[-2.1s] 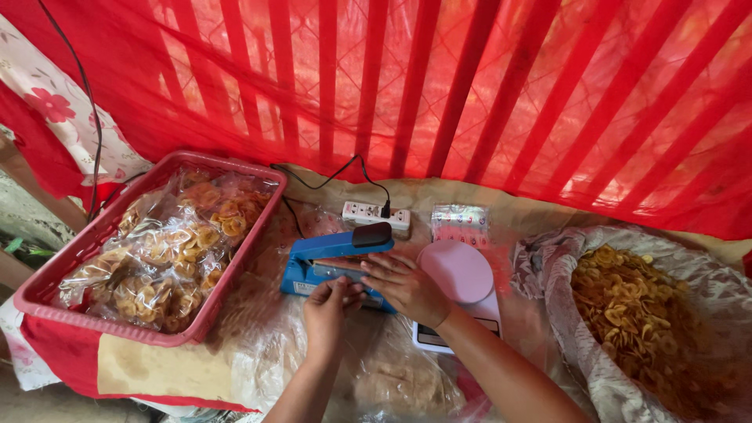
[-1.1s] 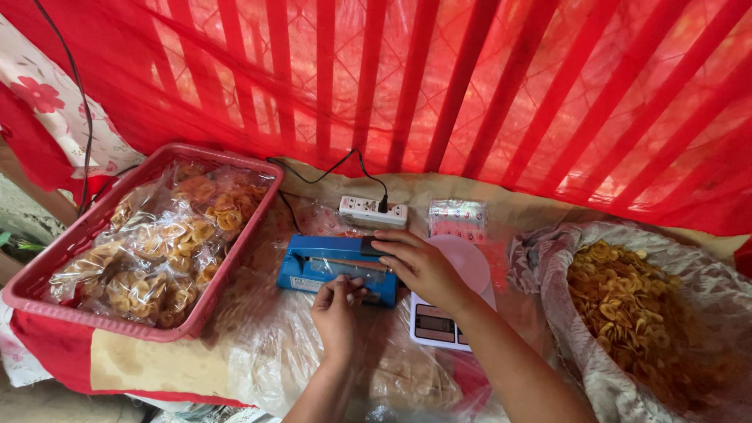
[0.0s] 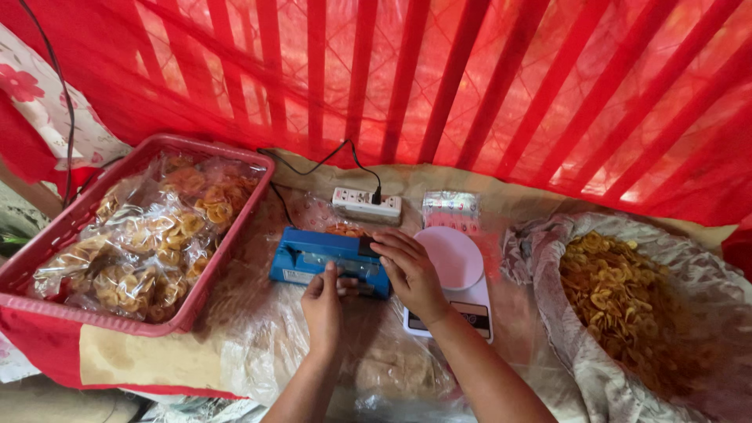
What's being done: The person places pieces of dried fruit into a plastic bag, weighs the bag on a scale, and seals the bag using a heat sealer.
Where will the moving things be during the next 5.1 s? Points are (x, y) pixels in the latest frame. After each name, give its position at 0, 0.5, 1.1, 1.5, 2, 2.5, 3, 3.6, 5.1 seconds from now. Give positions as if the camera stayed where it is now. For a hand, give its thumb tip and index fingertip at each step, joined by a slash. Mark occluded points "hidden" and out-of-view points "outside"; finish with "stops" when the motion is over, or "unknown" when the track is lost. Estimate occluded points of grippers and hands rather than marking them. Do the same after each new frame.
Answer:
clear bag of dried fruit: (342, 231) (346, 233) (345, 234) (344, 234) (344, 249) (337, 236) (342, 234) (351, 236) (349, 236)
left hand: (329, 265)/(343, 275) (332, 265)/(341, 276) (336, 266)/(346, 275) (341, 268)/(347, 276) (343, 261)/(348, 273) (344, 264)/(351, 273) (344, 265)/(352, 275) (334, 267)/(341, 274) (341, 269)/(347, 279)
right hand: (380, 259)/(374, 247) (397, 255)/(373, 250) (398, 255)/(374, 249) (386, 268)/(372, 248) (372, 243)/(356, 228) (379, 257)/(362, 237) (381, 265)/(365, 243) (379, 269)/(370, 250) (379, 267)/(368, 248)

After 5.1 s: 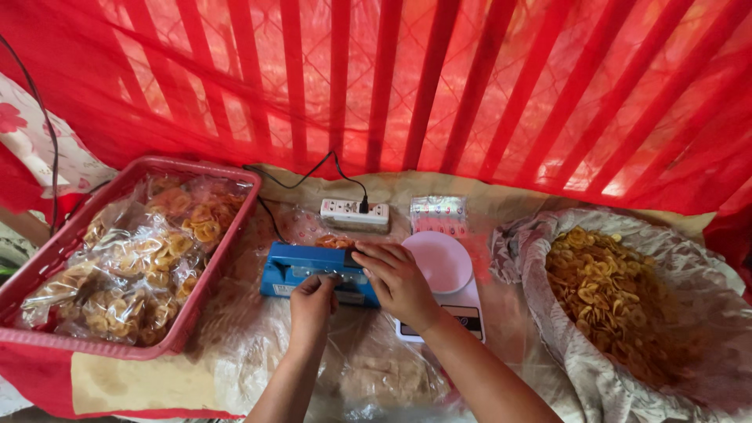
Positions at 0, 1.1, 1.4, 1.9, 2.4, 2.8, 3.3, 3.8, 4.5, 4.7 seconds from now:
clear bag of dried fruit: (334, 243) (440, 319) (431, 347) (423, 355) (382, 356) (131, 251) (136, 278) stops
empty clear plastic bag: hidden hidden hidden hidden hidden hidden hidden (495, 285) (455, 249) (457, 251)
left hand: (332, 277)/(339, 286) (406, 267)/(406, 255) (417, 327)/(428, 317) (408, 327)/(416, 314) (360, 326)/(369, 325) (118, 217)/(99, 216) (151, 234)/(109, 214) (407, 321)/(410, 304) (445, 252)/(451, 250) (443, 253)/(444, 258)
right hand: (368, 272)/(355, 254) (431, 312)/(421, 297) (427, 336)/(414, 321) (421, 331)/(408, 322) (407, 359)/(394, 337) (412, 357)/(398, 339) (485, 272)/(477, 260) (483, 268)/(480, 261) (535, 262)/(490, 264) (497, 283)/(489, 272)

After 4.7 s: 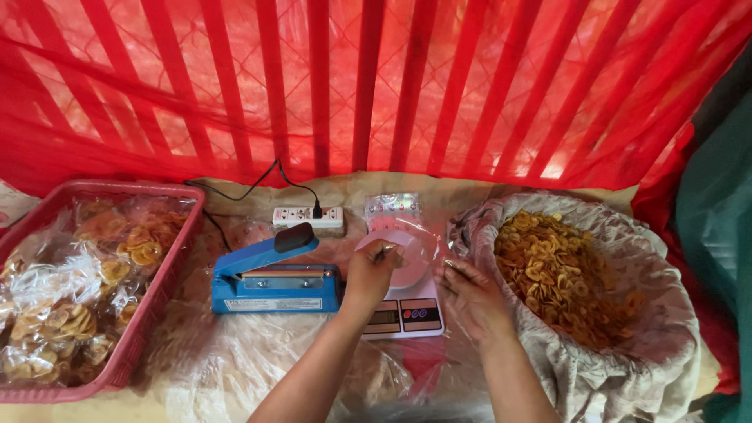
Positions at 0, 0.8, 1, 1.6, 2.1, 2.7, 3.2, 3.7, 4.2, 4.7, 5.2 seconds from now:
empty clear plastic bag: (414, 247) (413, 269) (415, 278) (419, 293) (434, 281) (425, 269) (431, 246) (432, 247) (436, 246) (444, 247) (429, 245)
left hand: (401, 250)/(402, 254) (384, 274)/(375, 263) (399, 277)/(389, 263) (408, 284)/(404, 270) (416, 292)/(427, 267) (408, 280)/(418, 268) (410, 250)/(423, 231) (414, 253)/(430, 229) (417, 252)/(433, 233) (432, 253)/(440, 229) (419, 250)/(421, 232)
right hand: (453, 273)/(446, 263) (435, 276)/(434, 277) (432, 280)/(434, 285) (436, 287)/(431, 283) (452, 293)/(439, 280) (432, 291)/(427, 273) (527, 291)/(520, 262) (547, 299)/(552, 268) (563, 293)/(565, 264) (453, 248)/(457, 225) (440, 261)/(435, 244)

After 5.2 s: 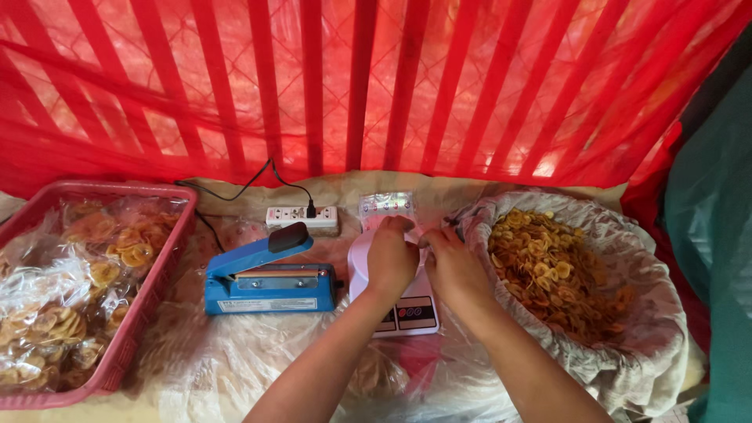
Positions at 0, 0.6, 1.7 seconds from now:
empty clear plastic bag: (419, 240) (408, 243) (407, 250)
left hand: (410, 245)/(411, 227) (395, 235)/(405, 216) (393, 244)/(407, 226)
right hand: (431, 256)/(425, 239) (550, 296)/(563, 277) (561, 328)/(574, 297)

